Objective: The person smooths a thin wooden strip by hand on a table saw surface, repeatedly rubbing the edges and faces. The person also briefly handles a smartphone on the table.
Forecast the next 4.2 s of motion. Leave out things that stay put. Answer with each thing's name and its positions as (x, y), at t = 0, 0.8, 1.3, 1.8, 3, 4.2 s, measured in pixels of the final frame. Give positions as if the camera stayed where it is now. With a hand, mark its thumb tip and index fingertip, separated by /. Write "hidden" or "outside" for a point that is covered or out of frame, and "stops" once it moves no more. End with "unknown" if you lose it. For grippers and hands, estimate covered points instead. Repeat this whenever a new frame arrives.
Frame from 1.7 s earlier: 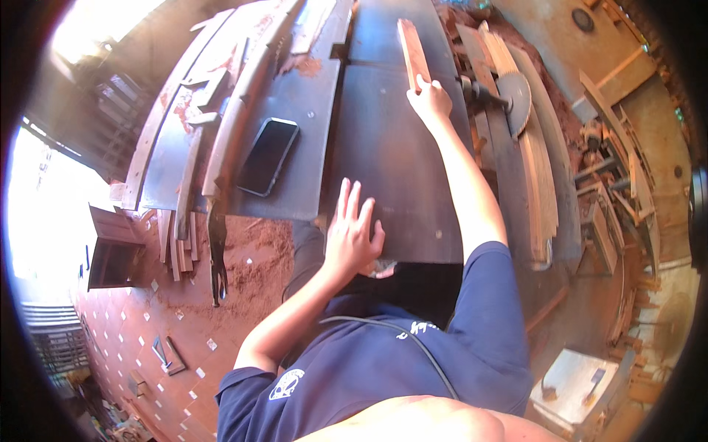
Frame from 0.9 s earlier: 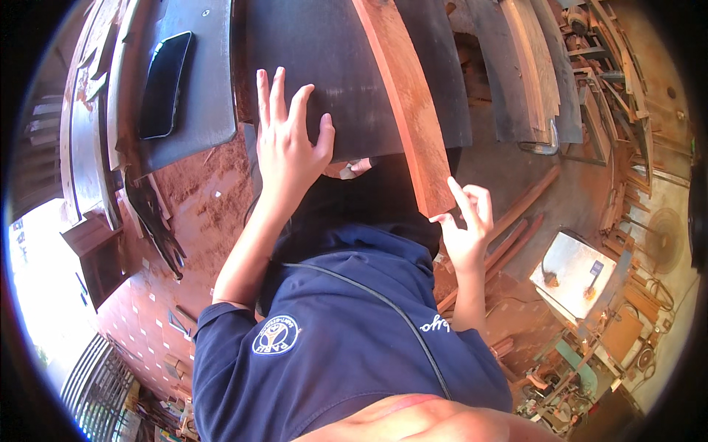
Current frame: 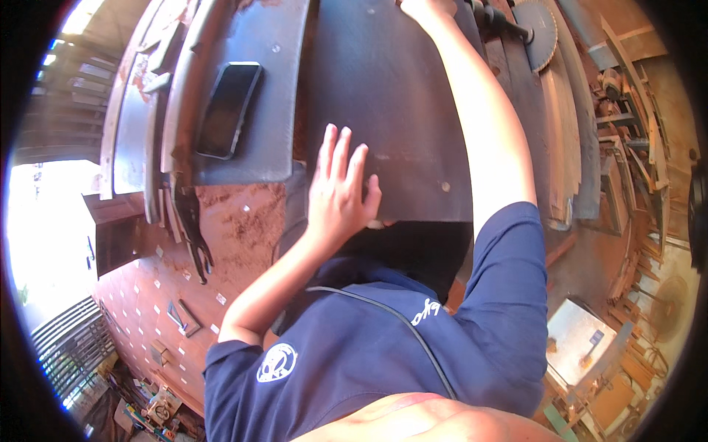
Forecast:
short reddish-brown wooden strip: hidden outside (404, 161) (408, 168) outside (376, 85)
left hand: (368, 178)/(364, 148) (374, 172)/(364, 140) (394, 183)/(376, 141) (424, 282)/(433, 236) outside (370, 167)/(397, 125)
right hand: outside (408, 30)/(427, 27) (402, 268)/(421, 248) (509, 10)/(482, 12) (499, 45)/(493, 27) (507, 49)/(498, 30)

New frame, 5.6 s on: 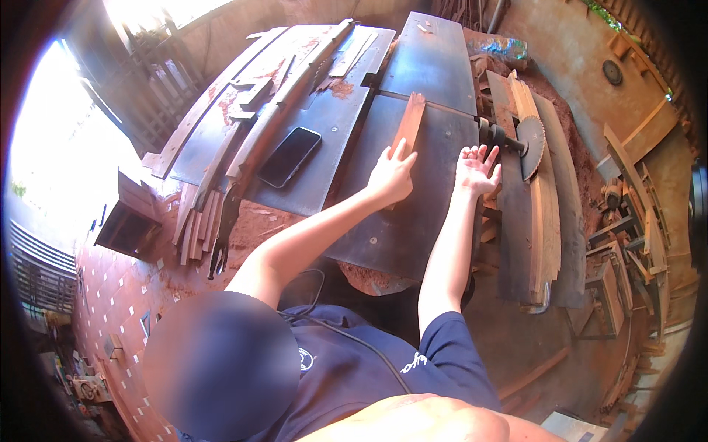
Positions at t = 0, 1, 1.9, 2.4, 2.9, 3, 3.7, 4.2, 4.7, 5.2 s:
short reddish-brown wooden strip: (407, 130) (426, 78) (423, 72) (410, 120) (379, 229) (380, 230) (411, 138) (424, 103) (429, 81) (434, 66)
left hand: (404, 176)/(414, 153) (424, 104)/(430, 86) (427, 96)/(434, 87) (410, 161)/(421, 131) (367, 314)/(381, 282) (368, 315)/(380, 281) (411, 189)/(416, 159) (429, 142)/(431, 117) (434, 113)/(436, 93) (437, 86)/(439, 71)
right hand: (503, 166)/(496, 147) (478, 156)/(470, 138) (489, 156)/(481, 138) (494, 154)/(485, 135) (494, 159)/(486, 141) (494, 159)/(487, 141) (500, 166)/(492, 146) (494, 162)/(486, 144) (486, 153)/(478, 136) (478, 151)/(470, 135)

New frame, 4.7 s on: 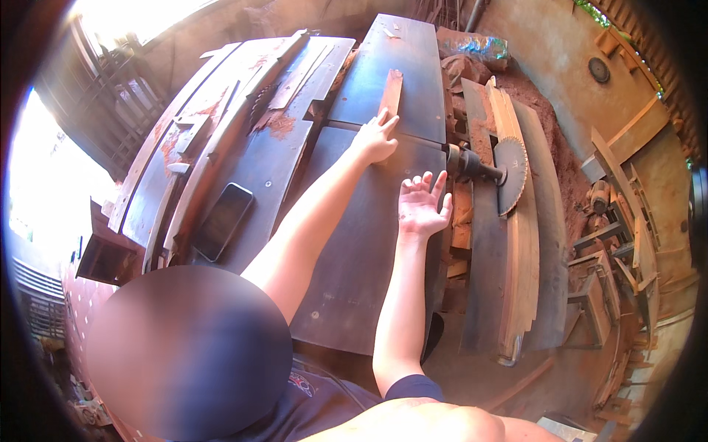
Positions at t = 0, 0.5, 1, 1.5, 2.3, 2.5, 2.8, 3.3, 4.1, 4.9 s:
short reddish-brown wooden strip: (388, 102) (396, 80) (393, 94) (362, 173) (318, 288) (327, 275) (343, 226) (371, 160) (391, 109) (396, 79)
left hand: (393, 141)/(396, 115) (399, 105)/(403, 85) (401, 131)/(404, 111) (366, 236)/(372, 205) (317, 369)/(329, 344) (316, 354)/(331, 331) (334, 293)/(349, 270) (369, 213)/(380, 189) (391, 144)/(399, 128) (400, 106)/(406, 104)
right hand: (452, 193)/(443, 172) (442, 193)/(433, 172) (465, 193)/(457, 172) (467, 200)/(456, 175) (466, 208)/(453, 177) (467, 207)/(452, 178) (465, 206)/(453, 180) (465, 205)/(452, 180) (455, 199)/(445, 175) (460, 206)/(453, 182)

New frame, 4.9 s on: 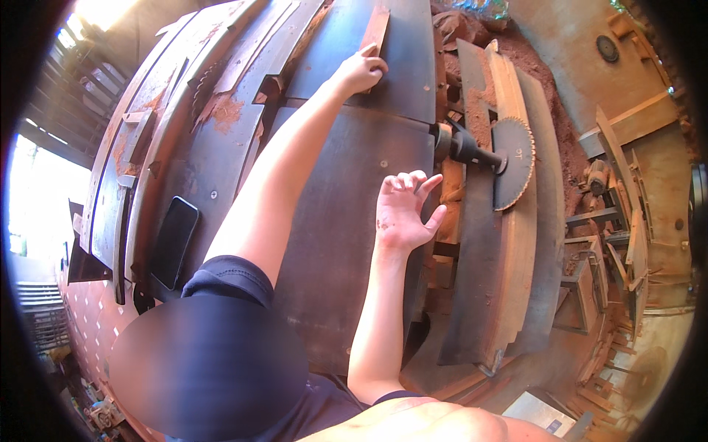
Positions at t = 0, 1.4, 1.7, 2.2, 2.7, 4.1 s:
short reddish-brown wooden strip: (373, 39) (291, 306) (314, 245) (347, 151) (361, 109) (379, 56)
left hand: (378, 72)/(385, 69) (301, 380)/(309, 374) (306, 314)/(318, 305) (343, 214)/(355, 200) (361, 164)/(370, 152) (380, 90)/(385, 89)
right hand: (447, 205)/(441, 176) (456, 210)/(447, 183) (461, 208)/(453, 181) (458, 211)/(448, 183) (453, 206)/(441, 177) (467, 202)/(460, 175)

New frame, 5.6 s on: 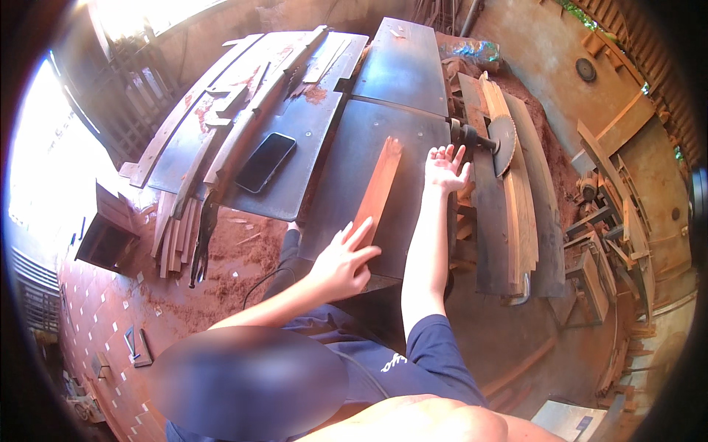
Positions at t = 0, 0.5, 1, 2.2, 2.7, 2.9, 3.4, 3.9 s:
short reddish-brown wooden strip: (375, 193) (399, 130) (407, 107) (413, 67) (411, 89) (405, 109) (368, 209) (376, 191)
left hand: (362, 268)/(377, 252) (403, 179)/(409, 165) (414, 146)/(418, 136) (429, 93)/(428, 88) (415, 122)/(420, 112) (403, 151)/(409, 136) (355, 292)/(370, 266) (363, 263)/(376, 227)

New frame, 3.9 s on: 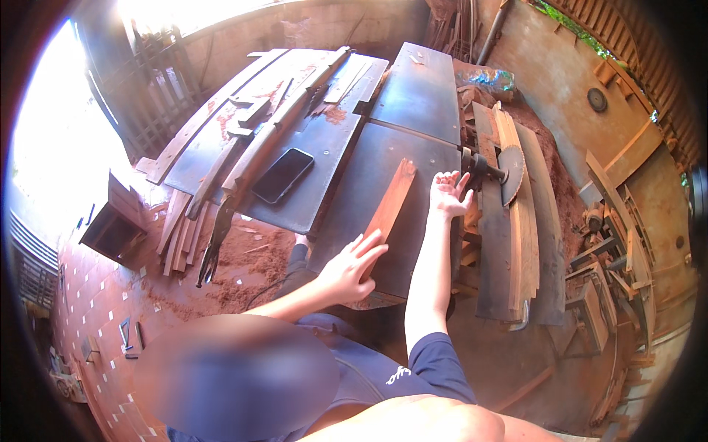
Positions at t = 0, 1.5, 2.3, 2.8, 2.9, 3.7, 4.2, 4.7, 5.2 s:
short reddish-brown wooden strip: (386, 212) (426, 111) (426, 103) (408, 164) (403, 180) (399, 178) (418, 120) (425, 94) (421, 106)
left hand: (368, 280)/(383, 246) (430, 136)/(429, 116) (430, 128)/(433, 113) (412, 209)/(421, 184) (399, 234)/(411, 205) (395, 229)/(406, 205) (427, 150)/(428, 135) (432, 118)/(430, 103) (423, 133)/(426, 117)

